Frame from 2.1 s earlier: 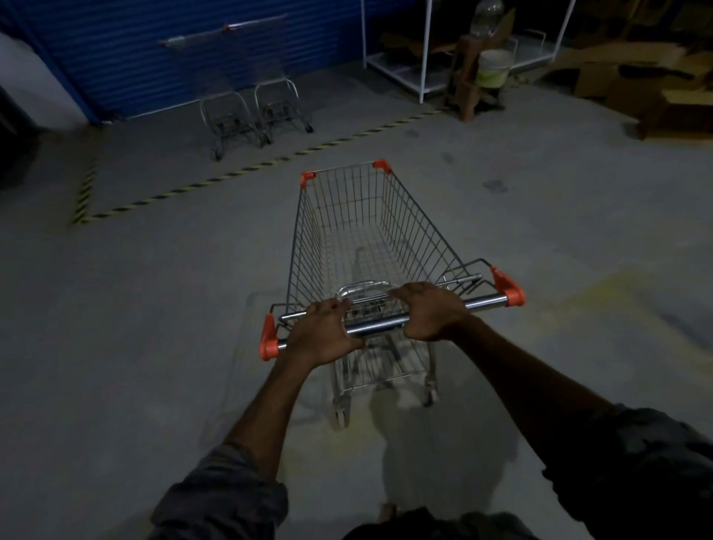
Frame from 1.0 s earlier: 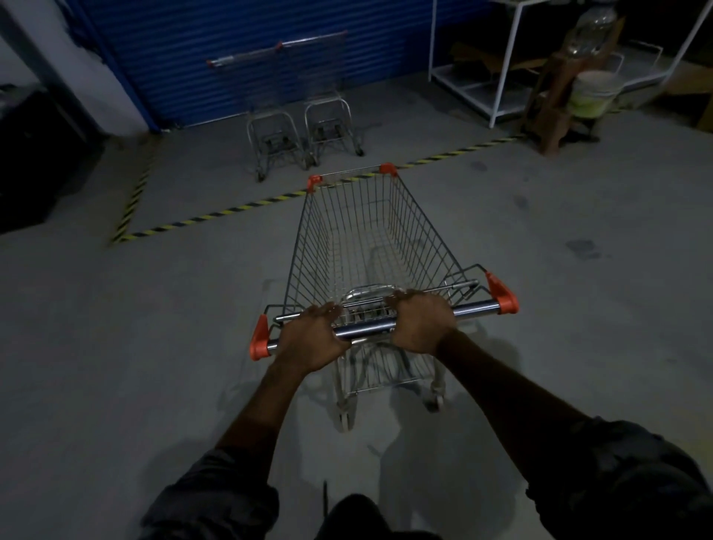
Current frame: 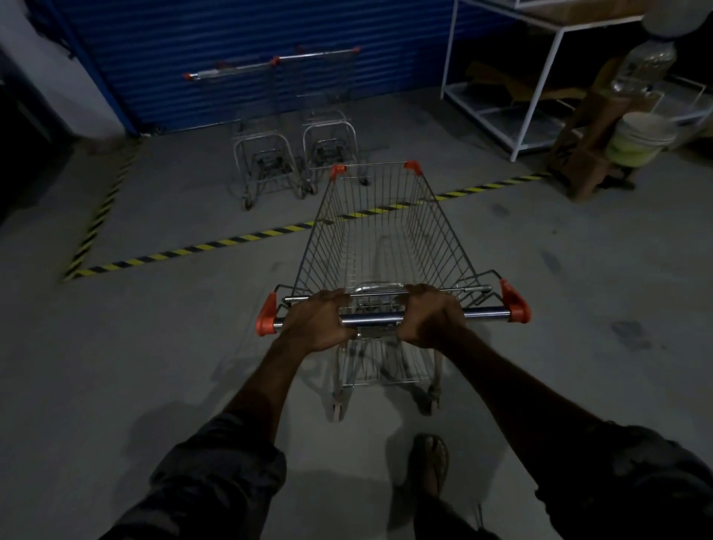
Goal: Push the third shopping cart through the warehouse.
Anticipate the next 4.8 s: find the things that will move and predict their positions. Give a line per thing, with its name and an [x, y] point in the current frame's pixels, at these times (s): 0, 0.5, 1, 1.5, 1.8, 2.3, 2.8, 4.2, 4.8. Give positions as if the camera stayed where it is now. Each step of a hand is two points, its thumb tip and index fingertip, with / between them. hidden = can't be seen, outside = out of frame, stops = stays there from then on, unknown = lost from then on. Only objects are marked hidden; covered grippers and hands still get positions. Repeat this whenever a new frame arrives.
wire shopping cart with two orange front corners: [384, 262] [398, 170] [396, 123] [395, 90] [404, 77] [416, 54] [408, 41] [395, 27] [384, 98]
left hand: [359, 329]/[353, 290] [373, 220]/[371, 205] [379, 156]/[371, 154] [381, 126]/[380, 99] [386, 105]/[389, 93] [398, 79]/[399, 78] [388, 64]/[386, 64] [378, 55]/[374, 39] [381, 40]/[375, 33]
right hand: [400, 317]/[407, 293] [406, 212]/[412, 206] [410, 160]/[413, 156] [403, 121]/[406, 110] [408, 103]/[411, 104] [416, 78]/[419, 79] [406, 58]/[404, 57] [400, 46]/[398, 41] [399, 39]/[400, 33]

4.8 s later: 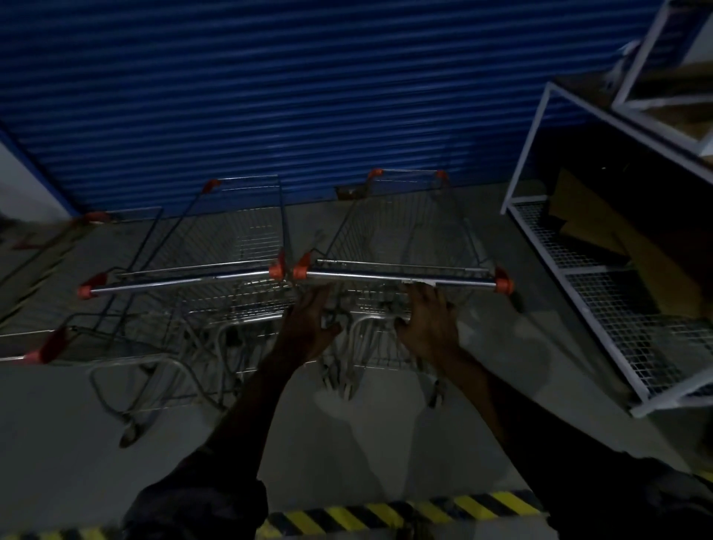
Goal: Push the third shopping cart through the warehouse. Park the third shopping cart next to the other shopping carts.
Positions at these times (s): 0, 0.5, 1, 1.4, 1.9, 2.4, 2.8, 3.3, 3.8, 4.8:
left hand: [340, 329]/[330, 291] [302, 421]/[293, 391] outside outside unknown
right hand: [397, 326]/[406, 292] [361, 431]/[370, 398] outside outside unknown

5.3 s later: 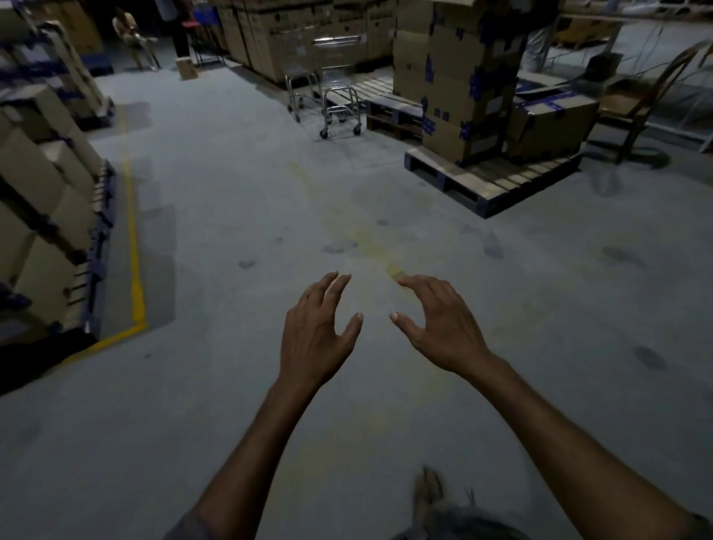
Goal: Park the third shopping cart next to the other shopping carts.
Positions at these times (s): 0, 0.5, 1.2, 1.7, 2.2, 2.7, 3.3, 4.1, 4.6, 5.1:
left hand: [360, 314]/[344, 273] [340, 202]/[330, 175] [281, 125]/[276, 130] [270, 113]/[266, 106] [267, 90]/[263, 84] [258, 73]/[254, 67] [270, 60]/[268, 51] [279, 42]/[276, 32] [289, 38]/[288, 29] [312, 37]/[312, 28]
right hand: [396, 313]/[403, 281] [369, 197]/[370, 180] [297, 124]/[303, 125] [283, 108]/[287, 105] [277, 87]/[280, 85] [267, 68]/[272, 68] [278, 54]/[282, 52] [286, 44]/[288, 37] [297, 41]/[300, 34] [320, 38]/[322, 30]

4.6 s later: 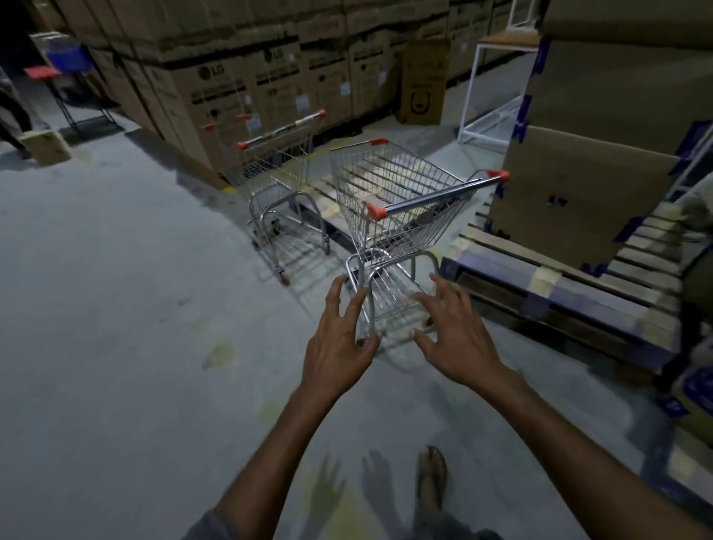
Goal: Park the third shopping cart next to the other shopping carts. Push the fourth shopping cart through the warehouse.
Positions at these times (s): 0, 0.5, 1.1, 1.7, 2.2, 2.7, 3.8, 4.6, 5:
wire shopping cart with one orange front corner: [401, 217] [401, 217] [399, 211] [390, 218] [387, 248] [396, 276] [450, 381] [555, 538] outside
left hand: [382, 332]/[368, 285] [412, 233]/[406, 200] [409, 223]/[413, 193] [383, 223]/[366, 221] [362, 279]/[350, 266] [359, 327]/[360, 297] outside outside outside
right hand: [414, 330]/[417, 290] [435, 227]/[437, 198] [429, 219]/[426, 190] [408, 230]/[398, 201] [419, 267]/[413, 257] [386, 330]/[394, 318] outside outside outside

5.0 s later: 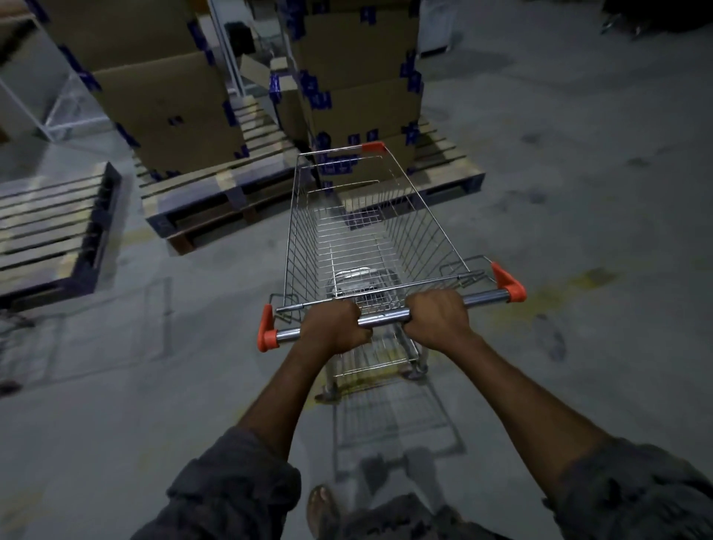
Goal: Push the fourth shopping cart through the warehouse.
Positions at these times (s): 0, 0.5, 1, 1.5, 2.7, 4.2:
wire shopping cart with one orange front corner: [362, 247] [451, 243] [502, 227] [532, 213] [695, 204] outside
left hand: [369, 329]/[351, 323] [449, 323]/[434, 321] [492, 304]/[476, 301] [509, 284]/[499, 279] [624, 248]/[616, 238] outside
right hand: [413, 323]/[418, 316] [499, 318]/[501, 310] [540, 308]/[542, 303] [554, 294]/[560, 290] [663, 266]/[671, 263] outside

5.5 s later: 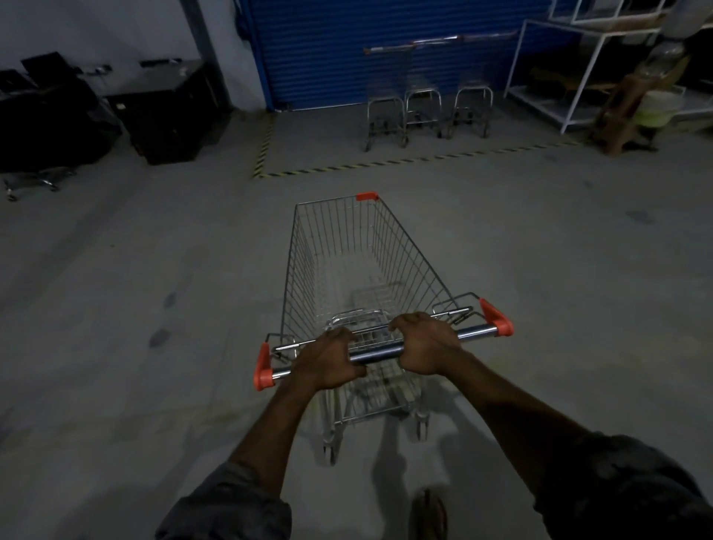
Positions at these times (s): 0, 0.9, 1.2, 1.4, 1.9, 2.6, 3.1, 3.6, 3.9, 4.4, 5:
wire shopping cart with one orange front corner: [356, 289] [351, 174] [343, 154] [339, 140] [342, 112] [334, 90] [331, 77] [329, 68] [325, 62] [323, 55] [327, 49]
left hand: [368, 367]/[357, 337] [363, 217]/[357, 203] [355, 186]/[348, 179] [349, 169]/[343, 164] [344, 140]/[339, 132] [343, 107]/[338, 104] [337, 91]/[332, 92] [335, 78]/[333, 78] [331, 74]/[327, 74] [323, 68]/[322, 67] [325, 62]/[324, 58]
right hand: [400, 353]/[392, 324] [382, 209]/[380, 205] [370, 182]/[369, 178] [363, 163]/[364, 165] [357, 136]/[356, 135] [351, 105]/[349, 102] [347, 92]/[346, 92] [343, 80]/[342, 83] [339, 78]/[339, 76] [332, 67]/[333, 68] [334, 59]/[335, 60]

